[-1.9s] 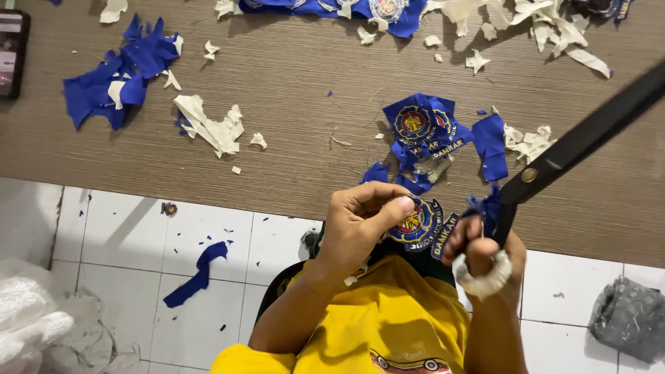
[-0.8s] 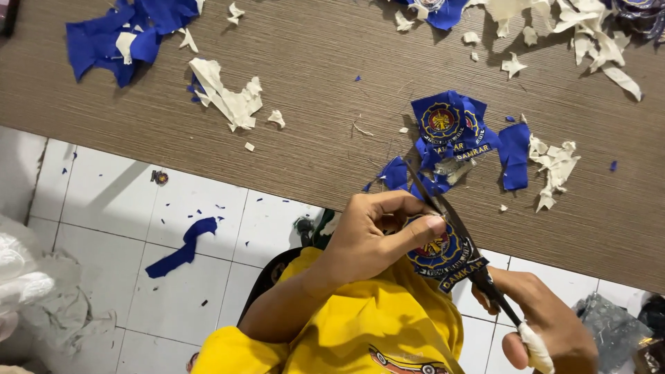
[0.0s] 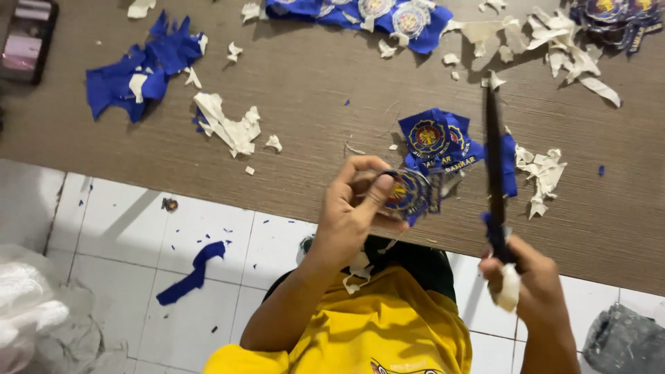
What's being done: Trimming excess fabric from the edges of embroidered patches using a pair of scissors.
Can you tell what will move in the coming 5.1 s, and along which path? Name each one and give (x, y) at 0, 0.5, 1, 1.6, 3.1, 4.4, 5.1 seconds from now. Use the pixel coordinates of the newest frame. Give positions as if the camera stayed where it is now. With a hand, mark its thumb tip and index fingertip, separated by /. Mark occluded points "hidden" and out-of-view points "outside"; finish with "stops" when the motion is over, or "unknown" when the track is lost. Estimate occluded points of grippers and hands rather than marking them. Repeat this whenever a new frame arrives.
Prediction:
large black scissors: (497, 197) (574, 174) (594, 174) (592, 169) (583, 165) (508, 55) (519, 64)
trimmed embroidered patch: (409, 193) (450, 93) outside outside stops
blue fabric patch with white backing: (427, 139) (427, 139) (427, 139) (440, 127) (441, 74) (425, 97) (437, 96)
untrimmed blue DAMKAR patch: (455, 138) (455, 138) (455, 138) (458, 136) (473, 75) (455, 71) (475, 66)
left hand: (390, 181)/(388, 175) (463, 88)/(458, 78) (555, 33)/(527, 10) (434, 134)/(440, 113) (435, 82)/(440, 55) (436, 91)/(429, 83) (423, 81)/(413, 71)
right hand: (480, 259)/(483, 257) (539, 205)/(535, 213) (556, 199)/(542, 213) (549, 201)/(539, 208) (532, 200)/(517, 204) (442, 105)/(454, 104) (455, 119)/(460, 108)

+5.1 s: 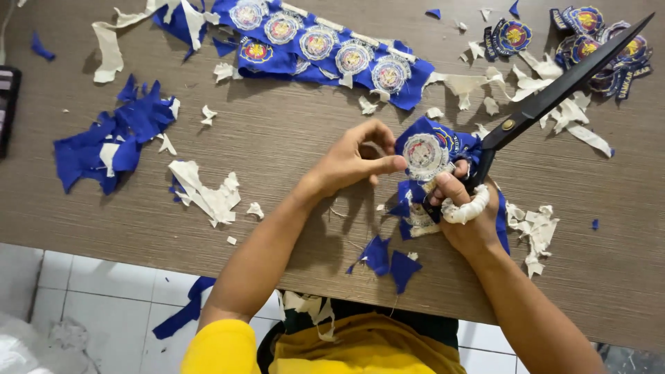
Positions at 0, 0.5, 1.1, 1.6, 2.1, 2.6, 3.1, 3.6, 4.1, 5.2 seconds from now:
large black scissors: (508, 126) (505, 130) (525, 139) (492, 148) (519, 145) (536, 140) (512, 133) (517, 132) (535, 132) (563, 142)
blue fabric patch with white backing: (424, 155) (419, 161) (425, 165) (442, 160) (444, 159) (448, 158) (429, 165) (434, 163) (429, 171) (437, 170)
left hand: (406, 162)/(397, 144) (428, 189)/(429, 165) (438, 186)/(423, 187) (432, 172)/(422, 173) (438, 176)/(436, 141) (387, 121)/(395, 113) (398, 128)/(413, 130) (445, 170)/(439, 158) (438, 173)/(436, 153) (444, 191)/(437, 172)
right hand: (444, 180)/(449, 166) (441, 181)/(449, 174) (442, 180)/(465, 182) (450, 172)/(467, 177) (450, 173)/(471, 178) (456, 172)/(475, 178) (440, 180)/(457, 183) (440, 177)/(459, 179) (443, 174)/(466, 172) (455, 166)/(482, 171)

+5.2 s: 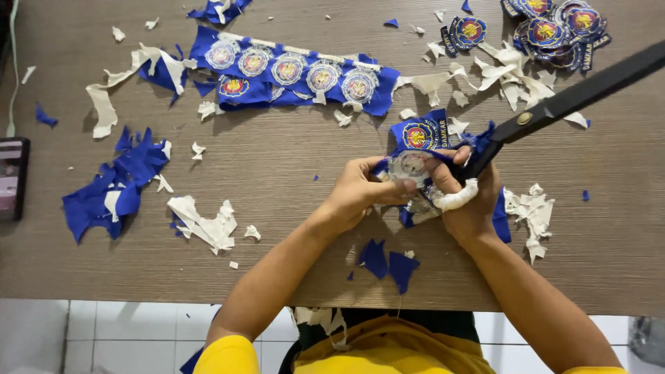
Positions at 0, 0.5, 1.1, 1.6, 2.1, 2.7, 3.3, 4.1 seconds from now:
large black scissors: (524, 119) (527, 122) (490, 252) (483, 278) (466, 266) (450, 255) (452, 257) (444, 256)
blue fabric patch with white backing: (412, 166) (410, 158) (401, 158) (423, 174) (435, 190) (430, 182) (429, 185) (418, 176)
left hand: (418, 185)/(411, 167) (405, 174)/(403, 162) (400, 181)/(406, 180) (411, 201)/(413, 181) (417, 210)/(423, 172) (414, 201)/(416, 162) (412, 203)/(415, 161) (413, 204)/(409, 189)
right hand: (429, 159)/(454, 159) (432, 159)/(458, 163) (516, 340)/(479, 315) (500, 329)/(488, 339) (474, 334)/(479, 344) (456, 320)/(456, 327) (452, 316)/(461, 328) (458, 328)/(448, 326)

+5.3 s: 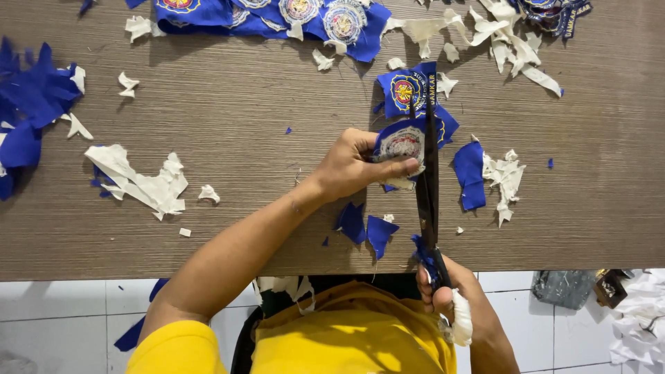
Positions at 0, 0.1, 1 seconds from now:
left hand: (414, 169)/(414, 162) (414, 168)/(416, 161) (416, 173)/(403, 180)

